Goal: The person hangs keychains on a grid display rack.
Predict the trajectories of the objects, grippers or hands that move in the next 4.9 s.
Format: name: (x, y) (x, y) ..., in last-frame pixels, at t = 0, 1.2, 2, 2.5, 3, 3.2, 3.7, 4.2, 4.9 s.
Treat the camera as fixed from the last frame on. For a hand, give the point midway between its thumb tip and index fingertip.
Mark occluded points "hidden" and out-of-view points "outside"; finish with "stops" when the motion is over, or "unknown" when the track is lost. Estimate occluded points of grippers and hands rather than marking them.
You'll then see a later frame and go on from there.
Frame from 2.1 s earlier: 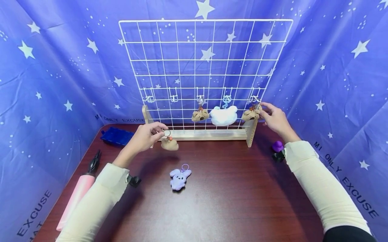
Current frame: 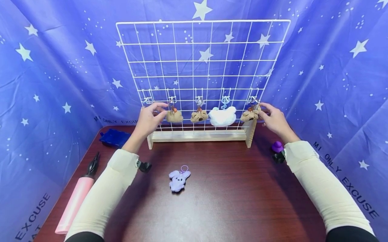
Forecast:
purple bunny plush keychain: (178, 181) (178, 181) (178, 181) (178, 180) (178, 180) (178, 180) (178, 180) (177, 180) (175, 171)
left hand: (169, 108) (184, 158) (188, 169) (187, 169) (186, 169) (185, 169) (183, 168) (178, 162) (173, 154)

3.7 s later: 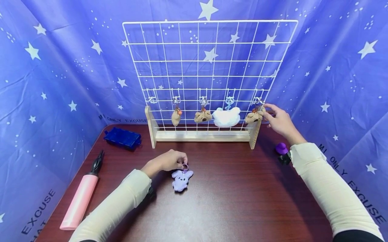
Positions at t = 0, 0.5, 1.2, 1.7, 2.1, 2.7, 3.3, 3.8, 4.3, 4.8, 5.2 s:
purple bunny plush keychain: (181, 180) (181, 179) (178, 170) (175, 161) (171, 155) (169, 147) (163, 133) (155, 121) (155, 118) stops
left hand: (186, 168) (182, 162) (176, 154) (174, 148) (171, 143) (168, 134) (160, 118) (152, 105) (151, 101) (151, 101) (148, 103)

